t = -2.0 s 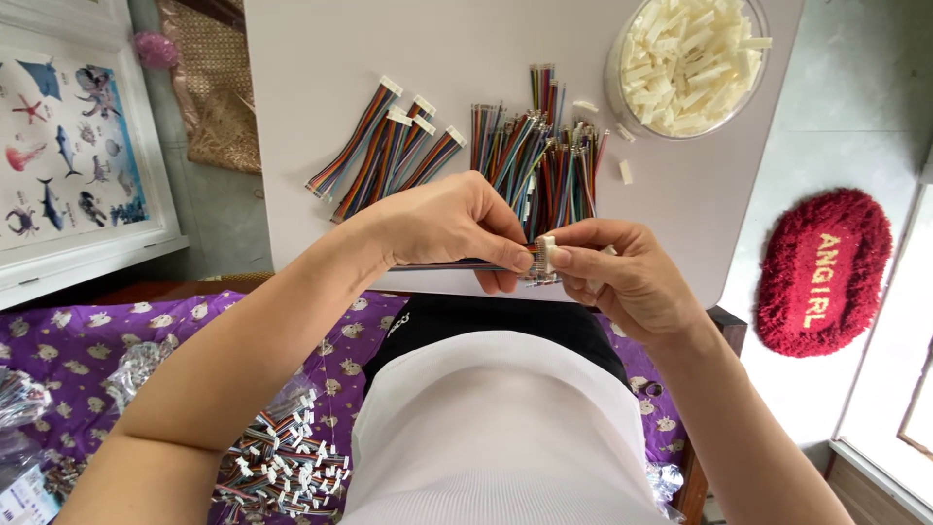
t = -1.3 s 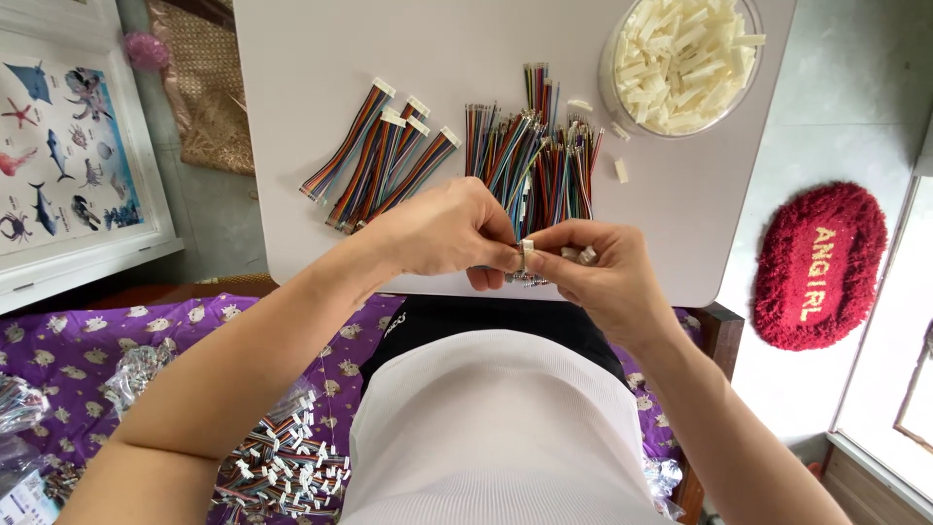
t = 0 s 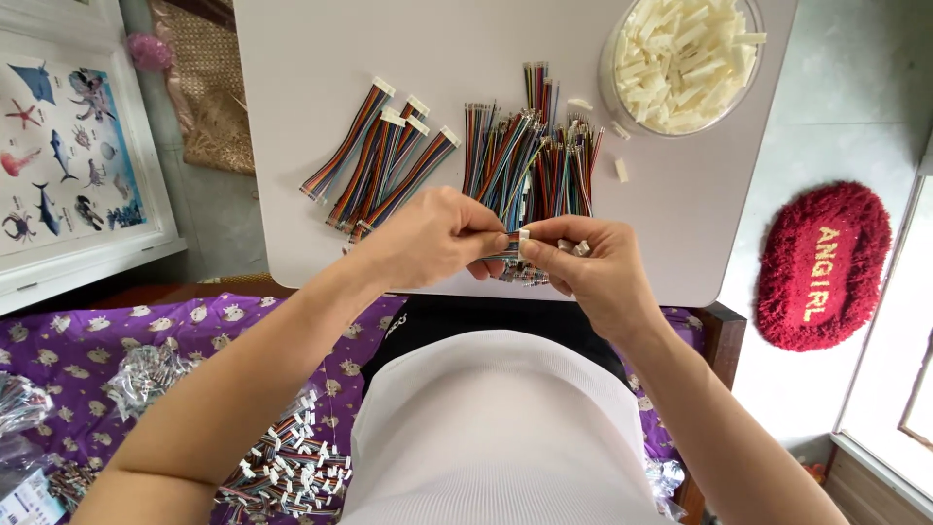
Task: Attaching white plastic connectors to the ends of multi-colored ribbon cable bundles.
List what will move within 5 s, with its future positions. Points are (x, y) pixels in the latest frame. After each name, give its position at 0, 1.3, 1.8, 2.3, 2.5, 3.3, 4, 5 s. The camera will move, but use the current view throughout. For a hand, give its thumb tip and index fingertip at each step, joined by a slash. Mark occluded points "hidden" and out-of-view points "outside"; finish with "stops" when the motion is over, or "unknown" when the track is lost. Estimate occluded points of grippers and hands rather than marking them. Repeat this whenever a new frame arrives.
multi-colored ribbon cable: (493, 254) (407, 183) stops
multi-colored ribbon cable: hidden (513, 174) (501, 200) (488, 280) (486, 274) (480, 268) (466, 274) (451, 275)
white plastic connector: (523, 239) (453, 142) stops
handful of white plastic connectors: (574, 248) hidden hidden hidden hidden (571, 244) (569, 281) hidden
left hand: (500, 241)/(508, 265) (523, 242)/(530, 230) (509, 163)/(527, 171) (543, 227)/(547, 235) (543, 228)/(550, 235) (529, 223)/(541, 224) (523, 243)/(532, 243) (522, 277)/(524, 278)
right hand: (522, 249)/(525, 232) (517, 260)/(511, 257) (521, 290)/(516, 292) (545, 199)/(531, 205) (561, 192)/(534, 207) (580, 192)/(551, 175) (539, 255)/(526, 229) (553, 273)/(537, 248)

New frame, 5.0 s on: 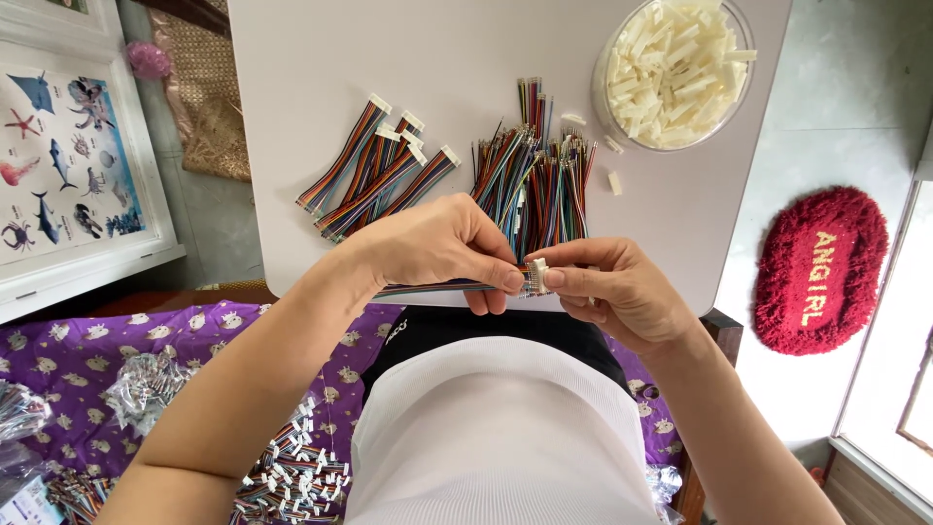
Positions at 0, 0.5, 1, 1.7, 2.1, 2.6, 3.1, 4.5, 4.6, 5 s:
multi-colored ribbon cable: (449, 286) (448, 286) (447, 286) (452, 294) (452, 294) (445, 301) (474, 301) (483, 267) stops
left hand: (519, 287)/(522, 288) (520, 284)/(522, 287) (521, 285)/(524, 289) (525, 284)/(528, 288) (517, 288)/(523, 291) (503, 286)/(510, 292) (513, 273)/(519, 281) stops
right hand: (550, 283)/(535, 257) (550, 278)/(536, 251) (550, 280)/(537, 252) (538, 272)/(537, 248) (531, 282)/(531, 262) (533, 286)/(526, 267) (534, 285)/(527, 267) (534, 271)/(534, 256) stops

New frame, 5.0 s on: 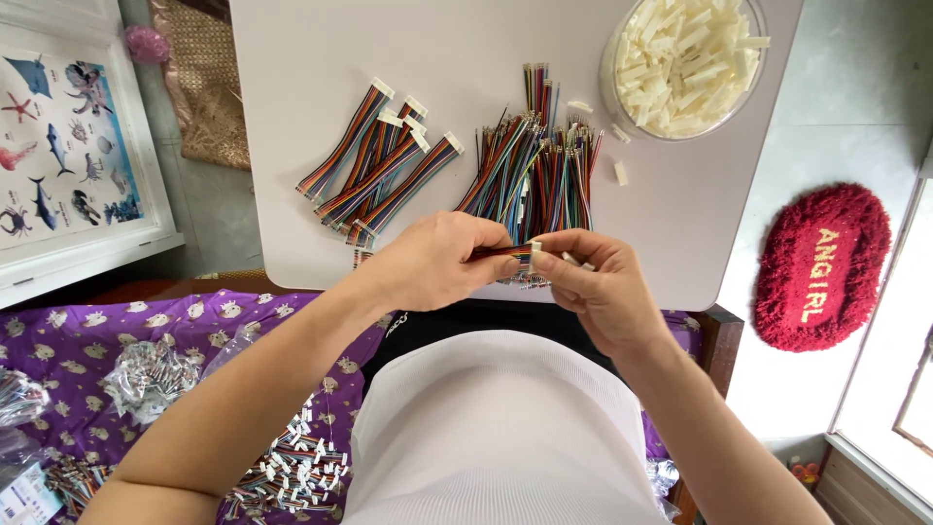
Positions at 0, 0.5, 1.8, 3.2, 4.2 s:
multi-colored ribbon cable: (481, 254) (476, 253) (408, 187) stops
multi-colored ribbon cable: hidden hidden (500, 169) (495, 272) (488, 263)
white plastic connector: (535, 254) (521, 245) (442, 134) stops
left hand: (506, 265)/(503, 276) (496, 256)/(491, 264) (520, 246)/(528, 232) (546, 226)/(554, 229) (534, 221)/(543, 224)
right hand: (535, 259)/(535, 244) (520, 250)/(520, 238) (509, 263)/(500, 258) (562, 179)/(536, 203) (567, 211)/(546, 210)

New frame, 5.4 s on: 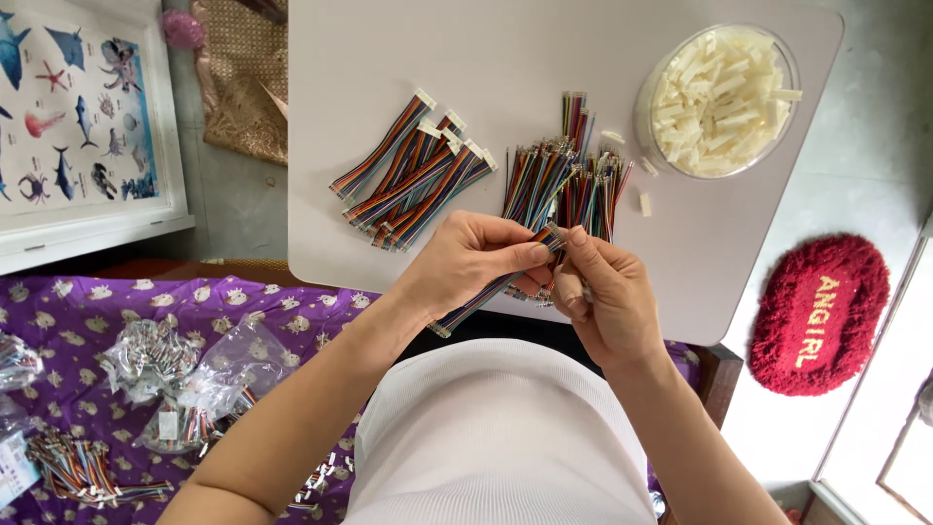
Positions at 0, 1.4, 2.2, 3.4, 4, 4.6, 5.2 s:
multi-colored ribbon cable: (493, 289) (504, 249) (511, 276) (463, 304) (465, 303) (481, 286) (478, 293)
white plastic connector: hidden hidden (533, 248) (550, 277) (543, 281) (553, 268) (549, 274)
left hand: (546, 253)/(552, 253) (523, 252)/(533, 257) (529, 280)/(541, 271) (527, 299)/(532, 298) (526, 300)/(531, 301) (534, 281)/(538, 280) (534, 288)/(540, 287)
right hand: (579, 237)/(550, 241) (553, 220)/(525, 234) (544, 257)/(532, 232) (561, 283)/(548, 262) (553, 287)/(541, 268) (554, 270)/(551, 256) (550, 277)/(547, 265)

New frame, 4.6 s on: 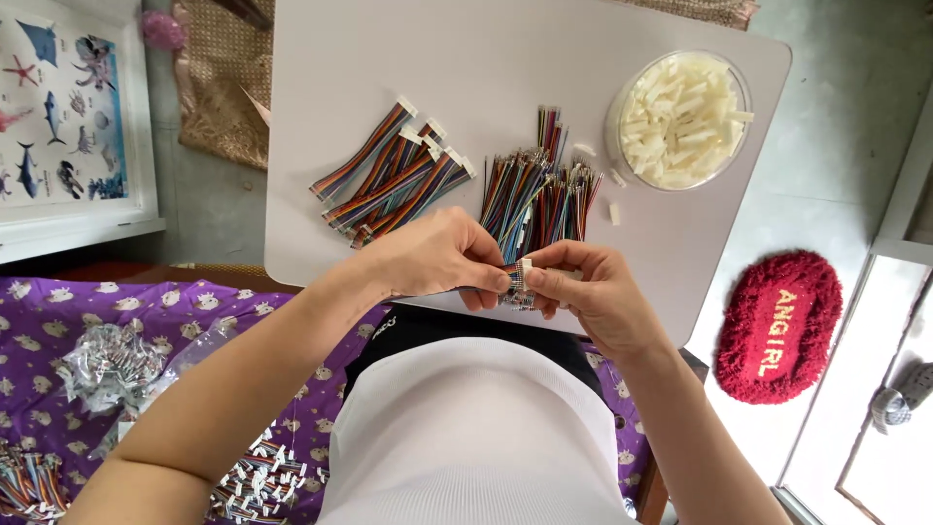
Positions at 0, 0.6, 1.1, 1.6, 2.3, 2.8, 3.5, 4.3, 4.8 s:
multi-colored ribbon cable: (455, 289) (455, 295) (494, 306) (487, 284) (478, 278) (461, 266) (408, 197) stops
multi-colored ribbon cable: hidden hidden hidden hidden hidden hidden hidden (512, 204) (493, 242)
white plastic connector: (526, 273) (523, 279) (511, 295) (508, 271) (507, 274) (505, 261) (441, 156) stops
handful of white plastic connectors: hidden hidden (548, 289) (545, 275) (541, 276) (539, 271) hidden hidden hidden
left hand: (507, 285)/(511, 284) (508, 291)/(514, 291) (492, 303)/(494, 316) (496, 279)/(495, 303) (491, 263)/(486, 270) (487, 270)/(484, 276) (488, 241)/(470, 243) (540, 283)/(551, 268) (495, 167)/(515, 166)
right hand: (527, 275)/(525, 262) (523, 281)/(521, 270) (510, 298)/(509, 284) (509, 273)/(510, 259) (507, 275)/(506, 264) (507, 264)/(504, 258) (524, 263)/(518, 262) (529, 298)/(522, 297) (508, 333)/(494, 328)

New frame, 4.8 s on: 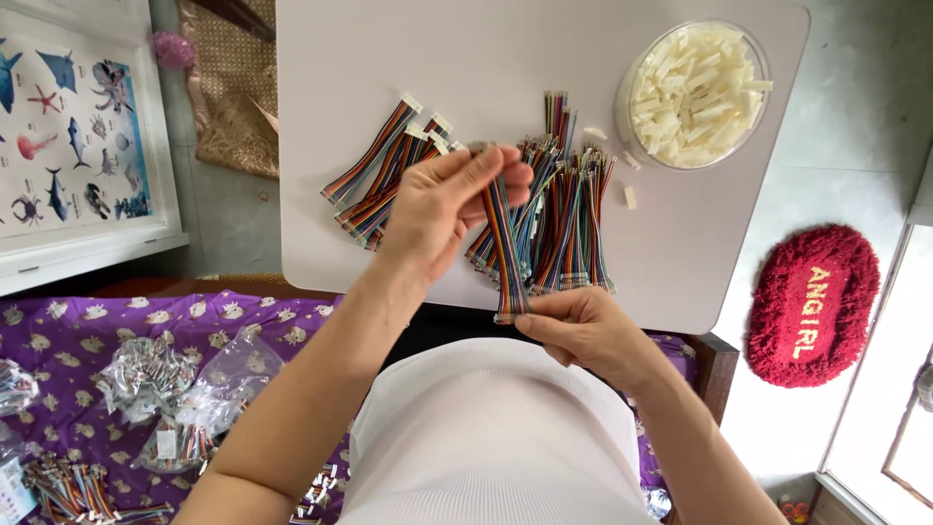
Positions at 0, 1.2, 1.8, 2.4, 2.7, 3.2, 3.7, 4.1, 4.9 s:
multi-colored ribbon cable: (500, 233) (488, 282) (476, 285) (452, 280) (453, 278) (451, 274) (453, 268) (453, 271) (452, 281)
left hand: (497, 157)/(517, 155) (536, 243)/(543, 248) (532, 267)/(538, 270) (524, 276)/(523, 278) (528, 277)/(525, 281) (527, 276)/(521, 279) (523, 275)/(520, 277) (521, 270)/(518, 273) (516, 272)/(517, 278)
right hand: (521, 325)/(507, 320) (578, 215)/(544, 211) (549, 265)/(532, 261) (554, 263)/(541, 250) (558, 264)/(543, 244) (556, 262)/(543, 243) (553, 263)/(543, 242) (544, 260)/(538, 243) (529, 262)/(529, 253)

